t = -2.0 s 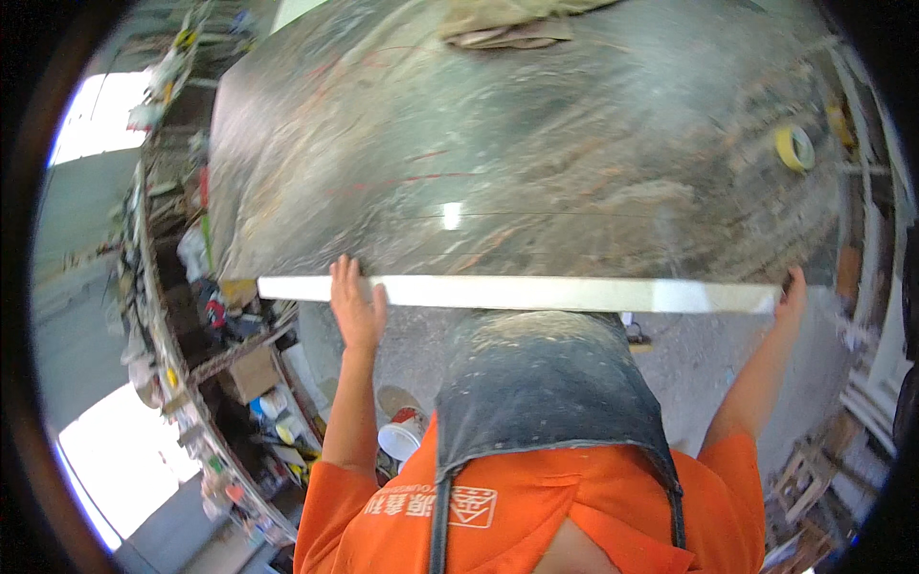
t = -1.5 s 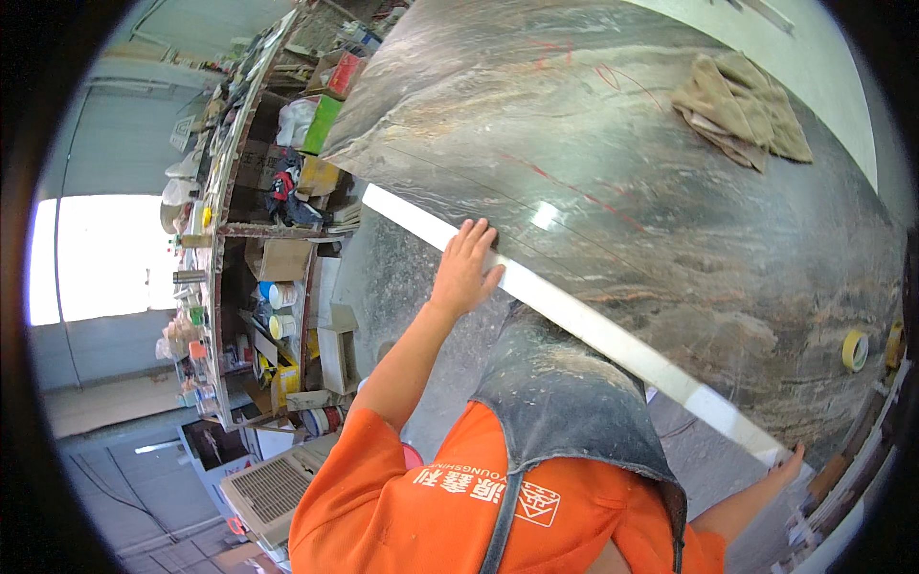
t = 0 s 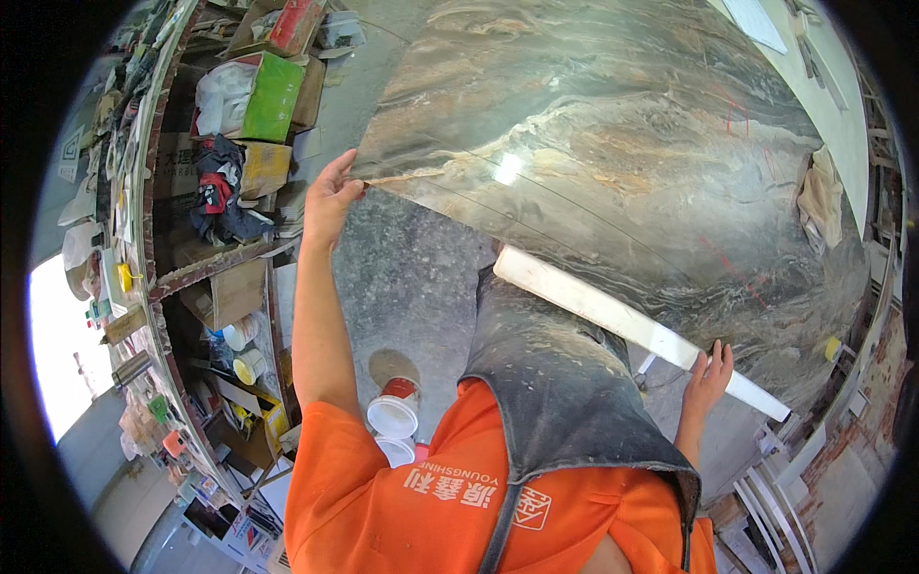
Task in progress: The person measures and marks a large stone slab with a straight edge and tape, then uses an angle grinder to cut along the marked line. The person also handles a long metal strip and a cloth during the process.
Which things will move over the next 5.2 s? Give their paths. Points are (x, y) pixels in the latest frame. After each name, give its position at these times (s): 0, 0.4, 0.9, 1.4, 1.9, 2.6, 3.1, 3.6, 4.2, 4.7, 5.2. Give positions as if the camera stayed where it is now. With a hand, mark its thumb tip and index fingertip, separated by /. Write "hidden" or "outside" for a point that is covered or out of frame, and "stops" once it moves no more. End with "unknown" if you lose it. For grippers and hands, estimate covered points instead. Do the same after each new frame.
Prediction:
yellowish roll of clear tape: (833, 349) (833, 349) (833, 349) (833, 349) (833, 349) (833, 349) (829, 344) (794, 393) (698, 359) (577, 292) (542, 274)
left hand: (359, 183)/(354, 152) (360, 183)/(355, 153) (357, 180)/(351, 151) (341, 176)/(336, 147) (331, 160)/(313, 145) (539, 279)/(519, 245) (718, 326)/(715, 299) (792, 386)/(795, 368) (681, 347)/(681, 341) (557, 286)/(550, 261) (512, 266)/(505, 257)
right hand: (704, 355)/(719, 341) (706, 354)/(719, 341) (704, 354)/(718, 342) (694, 352)/(709, 340) (750, 375)/(763, 372) (819, 364)/(828, 350) (822, 355)/(821, 348) (788, 391)/(782, 386) (693, 355)/(694, 330) (584, 286)/(580, 269) (531, 277)/(534, 247)

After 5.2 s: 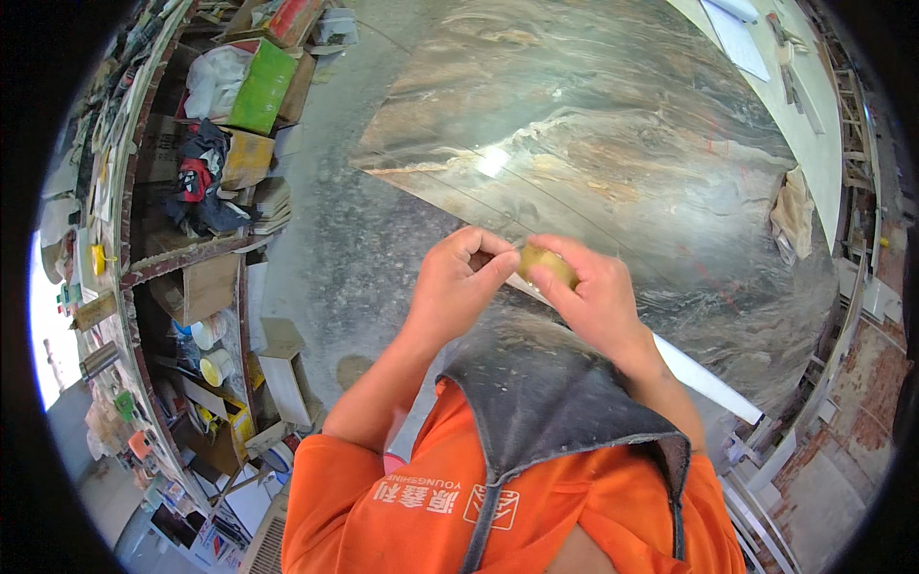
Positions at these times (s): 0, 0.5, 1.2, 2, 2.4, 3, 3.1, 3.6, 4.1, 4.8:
yellowish roll of clear tape: (547, 267) (716, 361) (723, 375) (712, 360) hidden hidden hidden hidden hidden (708, 338)
left hand: (514, 261)/(506, 253) (323, 140)/(321, 146) (350, 142)/(345, 156) (324, 142)/(318, 154) (320, 138)/(316, 152) (329, 135)/(303, 137) (360, 127)/(322, 111) (502, 150)/(475, 104) (408, 116)/(377, 83) (685, 293)/(689, 260)
right hand: (534, 271)/(536, 243) (708, 363)/(713, 372) (728, 364)/(732, 378) (708, 355)/(714, 366) (702, 351)/(708, 361) (704, 349)/(712, 358) (706, 350)/(715, 359) (709, 350)/(718, 356) (702, 351)/(706, 355) (696, 348)/(697, 338)

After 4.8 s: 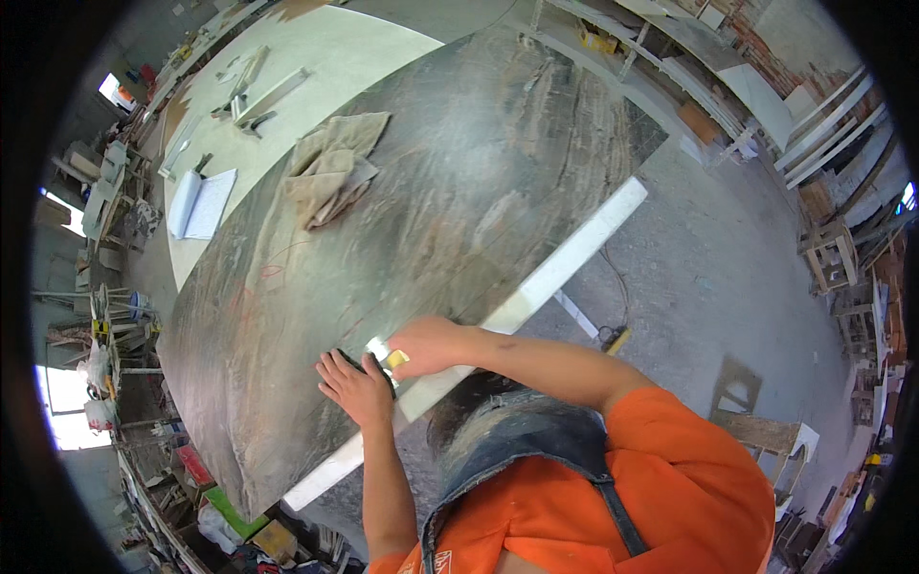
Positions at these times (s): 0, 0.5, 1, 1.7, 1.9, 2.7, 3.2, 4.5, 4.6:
yellowish roll of clear tape: (393, 359) (424, 349) (598, 182) (622, 167) (625, 167) (665, 132) (654, 145) hidden hidden
left hand: (365, 359)/(331, 353) (358, 365)/(327, 358) (348, 375)/(317, 375) (428, 295)/(389, 304) (447, 277)/(409, 284) (554, 189)/(522, 189) (626, 141)/(600, 127) (508, 210)/(476, 229) (501, 211)/(468, 229)
right hand: (403, 374)/(410, 355) (434, 354)/(438, 336) (594, 190)/(600, 183) (622, 173)/(631, 162) (626, 173)/(632, 162) (665, 137)/(668, 135) (656, 146)/(656, 148) (527, 98)/(513, 92) (529, 100)/(516, 94)

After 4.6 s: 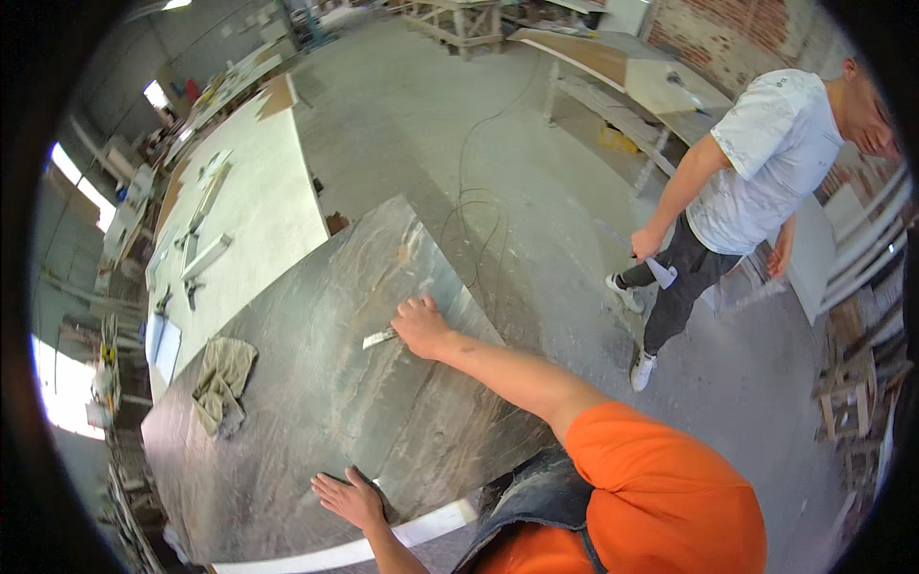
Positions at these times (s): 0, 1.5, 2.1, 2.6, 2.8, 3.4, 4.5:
metal utility knife: (383, 336) (563, 377) (593, 433) (649, 375) (660, 349) (605, 290) (549, 337)
right hand: (410, 330)/(398, 319) (541, 391)/(541, 378) (579, 433)/(575, 430) (633, 383)/(627, 383) (642, 358)/(634, 358) (595, 305)/(591, 309) (545, 315)/(537, 326)

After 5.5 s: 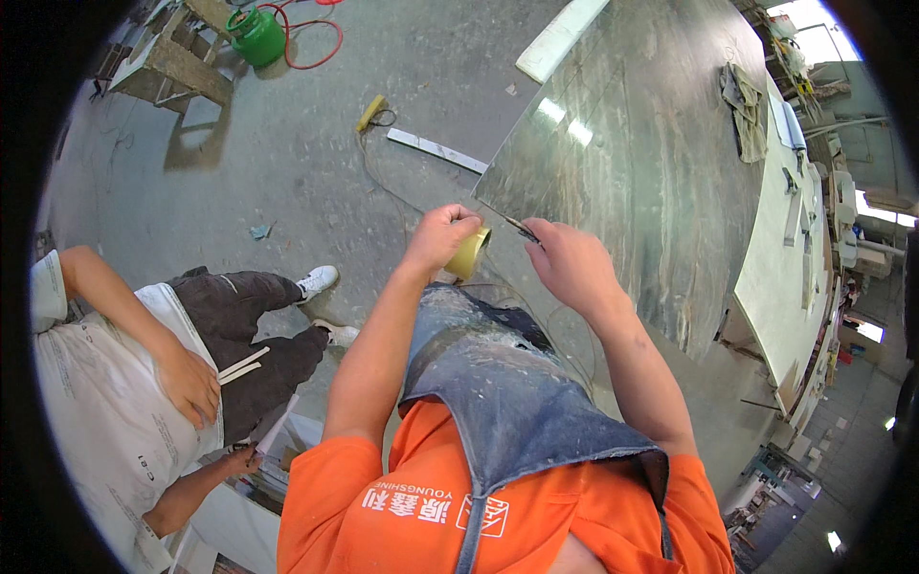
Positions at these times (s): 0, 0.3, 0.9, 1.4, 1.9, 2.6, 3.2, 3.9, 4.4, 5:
yellowish roll of clear tape: (467, 253) (468, 258) (467, 260) (467, 259) (467, 258) (469, 260) (472, 262) (435, 305) (290, 178) (303, 11)
metal utility knife: (517, 225) (508, 217) (513, 221) (525, 230) (493, 209) (492, 206) (506, 218) (543, 257) (342, 149) outside
left hand: (478, 220)/(480, 224) (480, 223)/(478, 231) (477, 224)/(475, 232) (475, 221)/(474, 230) (476, 221)/(473, 231) (477, 220)/(476, 230) (477, 226)/(476, 235) (420, 275)/(421, 270) (293, 173)/(294, 165) (300, 14)/(304, 17)
right hand: (534, 248)/(532, 229) (526, 233)/(528, 226) (535, 238)/(529, 225) (545, 247)/(538, 231) (519, 231)/(518, 226) (515, 225)/(516, 218) (535, 243)/(532, 234) (523, 291)/(538, 293) (315, 203)/(332, 192) (304, 23)/(325, 22)

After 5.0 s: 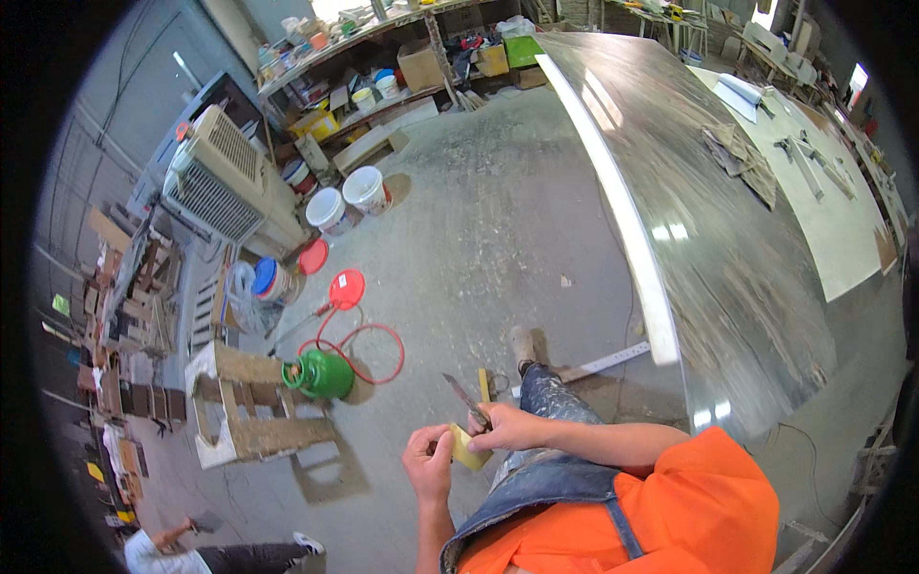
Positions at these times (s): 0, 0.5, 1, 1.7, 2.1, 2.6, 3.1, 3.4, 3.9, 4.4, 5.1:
yellowish roll of clear tape: (467, 446) (424, 200) (463, 78) (599, 60) stops
metal utility knife: (468, 403) (426, 126) (457, 40) (602, 59) (579, 67) (544, 19) (537, 18) (540, 18) (520, 17) (553, 10) (556, 15)
left hand: (445, 432)/(446, 429) (406, 204)/(409, 206) (451, 80)/(447, 84) (540, 44)/(540, 38) (554, 54)/(558, 56) (549, 43)/(556, 50) (536, 50)/(534, 54) (537, 50)/(534, 54) (534, 48)/(533, 51) (517, 36)/(519, 38) (474, 73)/(478, 80)
right hand: (468, 446)/(481, 431) (427, 204)/(434, 201) (461, 95)/(464, 90) (615, 79)/(616, 80) (587, 81)/(582, 80) (536, 41)/(535, 45) (522, 37)/(518, 41) (526, 40)/(522, 44) (502, 35)/(498, 40) (551, 39)/(563, 46) (474, 73)/(474, 77)

